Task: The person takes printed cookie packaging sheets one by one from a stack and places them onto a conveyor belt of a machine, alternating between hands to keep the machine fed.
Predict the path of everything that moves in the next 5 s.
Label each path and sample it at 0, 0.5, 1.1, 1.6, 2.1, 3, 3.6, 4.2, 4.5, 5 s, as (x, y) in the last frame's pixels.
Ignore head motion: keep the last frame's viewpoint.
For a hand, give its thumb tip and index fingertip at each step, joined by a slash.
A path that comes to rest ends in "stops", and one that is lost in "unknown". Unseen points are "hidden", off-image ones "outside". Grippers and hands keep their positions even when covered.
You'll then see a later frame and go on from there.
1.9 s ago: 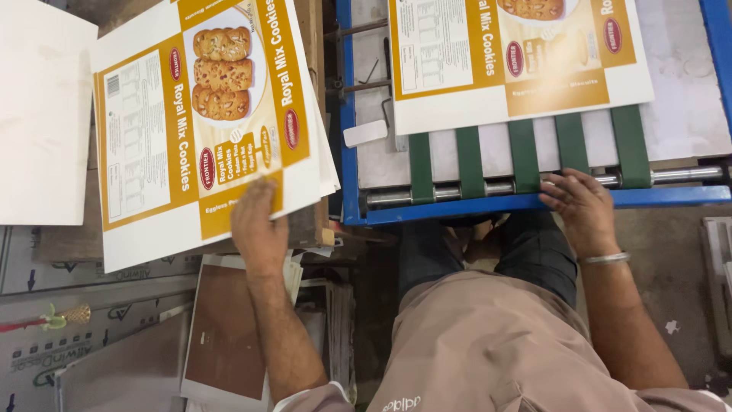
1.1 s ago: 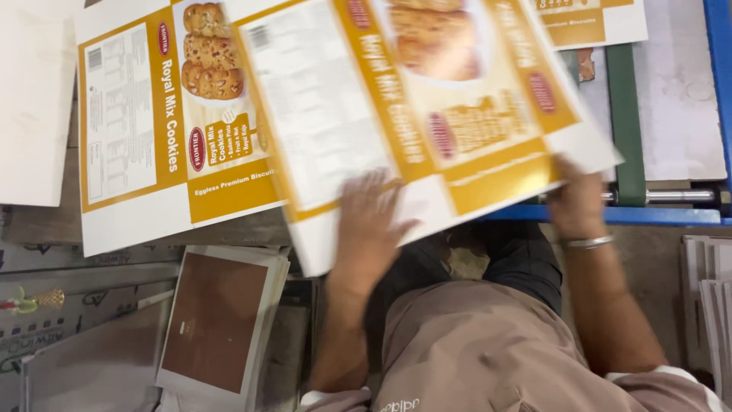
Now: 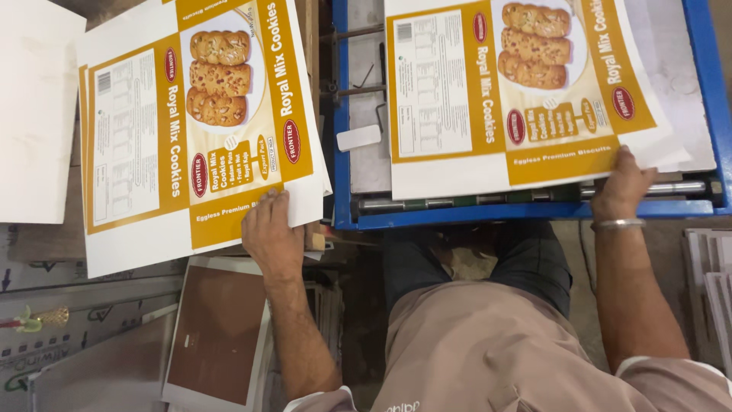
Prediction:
printed cookie packaging sheet: (522, 74) (509, 42) (509, 42) (509, 42) hidden hidden hidden hidden hidden hidden
printed cookie packaging sheet: (197, 124) (179, 123) (397, 102) (535, 97) (521, 115) (470, 65) (470, 65) hidden hidden hidden
printed cookie packaging sheet: hidden (178, 119) (178, 119) (178, 119) (178, 119) (165, 123) (377, 100) (518, 100) (513, 130) (510, 84)
left hand: (295, 210)/(284, 194) (267, 202)/(261, 175) (368, 212)/(332, 173) (301, 196)/(289, 181) (306, 203)/(292, 188) (268, 200)/(259, 181) (387, 218)/(357, 175) (290, 197)/(280, 176) (291, 202)/(283, 179) (298, 207)/(284, 181)
right hand: (622, 150)/(637, 146) (567, 167)/(562, 159) (574, 148)/(584, 129) (648, 178)/(675, 155) (643, 204)/(659, 187) (565, 182)/(558, 175) (529, 152)/(535, 129) (635, 184)/(655, 168) (624, 226)/(642, 205) (610, 168)/(619, 162)

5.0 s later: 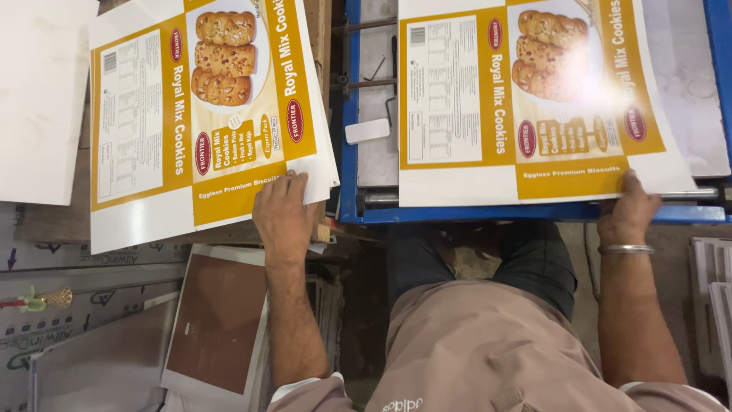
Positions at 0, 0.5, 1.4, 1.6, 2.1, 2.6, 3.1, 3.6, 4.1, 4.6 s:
printed cookie packaging sheet: (535, 86) (404, 42) (404, 42) (404, 42) hidden hidden hidden hidden hidden hidden
printed cookie packaging sheet: (208, 105) (194, 111) (553, 74) (554, 97) (542, 132) (538, 83) (503, 70) (503, 70) (503, 70) hidden
printed cookie packaging sheet: hidden (207, 106) (207, 106) (207, 106) (207, 106) (207, 106) (209, 115) (405, 102) (548, 83) (530, 139)
left hand: (316, 201)/(304, 175) (279, 184)/(272, 161) (314, 191)/(305, 166) (312, 196)/(307, 174) (309, 197)/(305, 174) (316, 199)/(306, 174) (302, 186)/(295, 160) (380, 215)/(351, 176) (308, 191)/(300, 170) (309, 195)/(302, 175)
right hand: (632, 175)/(642, 169) (571, 185)/(562, 176) (667, 156)/(693, 138) (668, 190)/(692, 169) (652, 234)/(671, 215) (637, 173)/(640, 166) (539, 189)/(524, 178) (559, 157)/(565, 135) (669, 170)/(692, 154) (647, 239)/(668, 219)

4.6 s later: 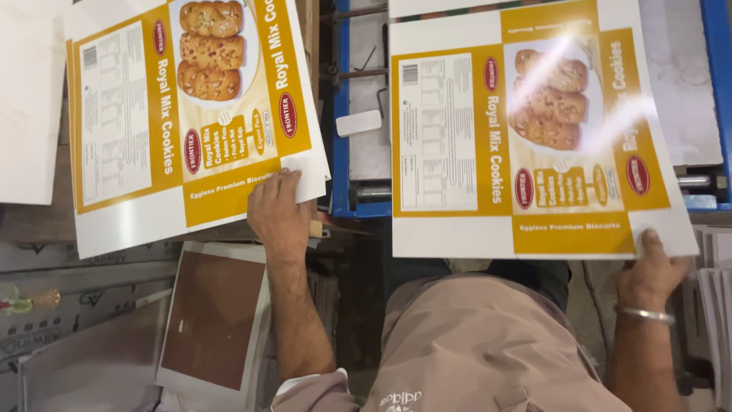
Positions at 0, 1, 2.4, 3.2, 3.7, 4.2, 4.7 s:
printed cookie packaging sheet: (530, 132) (517, 41) hidden hidden hidden hidden hidden
printed cookie packaging sheet: (192, 105) (202, 109) (529, 135) (530, 64) (518, 35) (518, 35) hidden
printed cookie packaging sheet: hidden (188, 98) (188, 98) (188, 98) (261, 110) (473, 75) (549, 95)
left hand: (305, 193)/(298, 172) (294, 181)/(286, 155) (307, 192)/(294, 170) (310, 193)/(298, 168) (383, 190)/(372, 159) (337, 190)/(307, 158) (307, 183)/(299, 162)
right hand: (646, 232)/(667, 211) (560, 173)/(550, 160) (651, 237)/(668, 215) (642, 166)/(639, 162) (504, 177)/(488, 159) (622, 139)/(640, 116) (669, 195)/(695, 170)

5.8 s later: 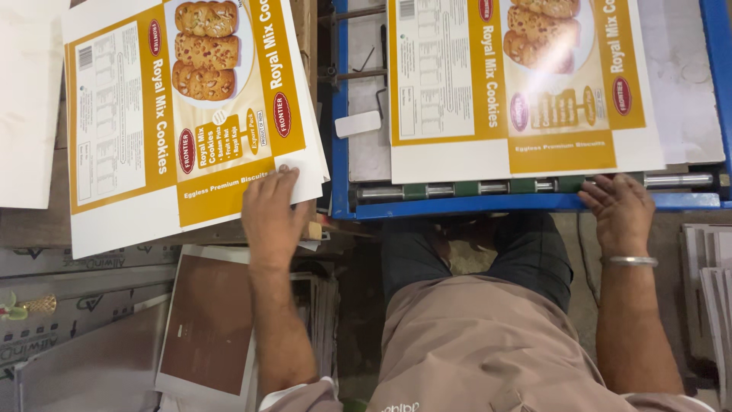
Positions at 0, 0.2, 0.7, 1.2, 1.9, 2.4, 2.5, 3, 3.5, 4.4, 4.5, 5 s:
printed cookie packaging sheet: (520, 69) (524, 47) (524, 47) (524, 47) hidden hidden hidden hidden hidden hidden hidden hidden
printed cookie packaging sheet: (189, 103) (179, 107) (336, 113) (543, 67) (530, 132) (524, 78) (519, 70) (508, 44) (508, 44) hidden hidden hidden
printed cookie packaging sheet: hidden (184, 107) (184, 107) (184, 107) (184, 107) (184, 107) (184, 107) (214, 117) (422, 91) (523, 130) (524, 118) (516, 70)
left hand: (303, 198)/(292, 170) (240, 183)/(232, 160) (451, 232)/(437, 188) (308, 183)/(294, 157) (296, 190)/(285, 168) (296, 192)/(287, 172) (296, 193)/(286, 172) (327, 188)/(321, 159) (359, 206)/(326, 167) (293, 184)/(285, 167) (295, 186)/(287, 168) (289, 196)/(279, 166)
right hand: (618, 176)/(612, 170) (591, 184)/(584, 177) (486, 173)/(480, 153) (653, 151)/(682, 133) (638, 232)/(655, 216) (618, 168)/(615, 163) (610, 174)/(603, 172) (506, 188)/(490, 173) (586, 151)/(596, 127) (646, 230)/(661, 212) (648, 212)/(664, 194) (611, 181)/(599, 177)

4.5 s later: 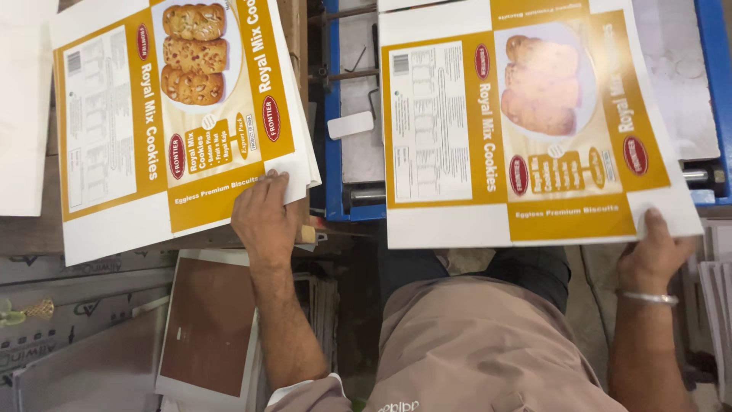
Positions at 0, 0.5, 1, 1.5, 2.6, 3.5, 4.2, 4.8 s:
printed cookie packaging sheet: (524, 117) (515, 67) (521, 43) (521, 43) hidden hidden hidden hidden
printed cookie packaging sheet: (177, 109) (177, 109) (291, 107) (490, 68) (525, 112) (517, 44) (517, 44) hidden
printed cookie packaging sheet: hidden hidden (168, 110) (168, 110) (168, 110) (268, 116) (537, 69) (517, 142)
left hand: (292, 192)/(283, 174) (286, 201)/(275, 172) (418, 206)/(410, 172) (324, 191)/(297, 158) (296, 194)/(287, 169) (388, 203)/(383, 174) (294, 184)/(279, 158) (290, 184)/(277, 165)
right hand: (649, 211)/(666, 192) (611, 180)/(599, 175) (466, 191)/(450, 173) (623, 147)/(644, 128) (632, 200)/(646, 183) (475, 199)/(458, 178) (656, 152)/(686, 130) (636, 243)/(655, 223)

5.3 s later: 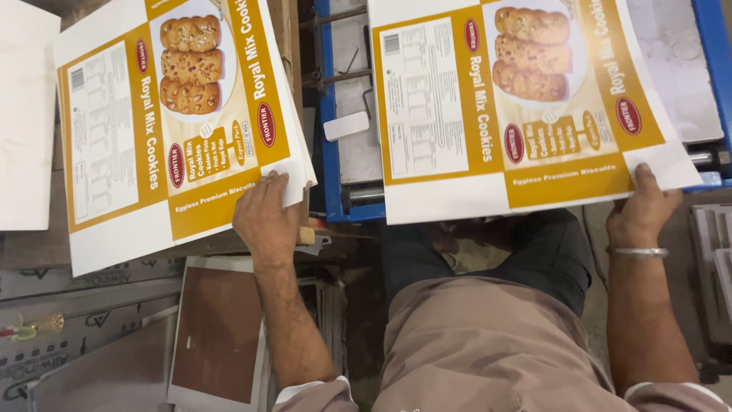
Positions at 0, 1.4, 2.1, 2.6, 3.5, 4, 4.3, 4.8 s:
printed cookie packaging sheet: (520, 89) (568, 23) hidden hidden hidden hidden hidden hidden
printed cookie packaging sheet: (175, 120) (365, 103) (525, 103) (519, 77) (519, 25) (519, 25) (519, 25) hidden
printed cookie packaging sheet: hidden (156, 105) (156, 105) (156, 105) (263, 129) (483, 71) (526, 74) (519, 125)
left hand: (295, 194)/(283, 175) (424, 219)/(401, 177) (291, 190)/(276, 170) (291, 194)/(277, 175) (428, 211)/(418, 179) (415, 280)/(400, 279) (411, 283)/(402, 291) (362, 248)/(347, 238)
right hand: (641, 166)/(653, 149) (520, 151)/(521, 128) (651, 198)/(675, 173) (641, 154)/(658, 137) (459, 190)/(445, 176) (623, 146)/(644, 123) (645, 163)/(668, 138) (650, 224)/(671, 198)

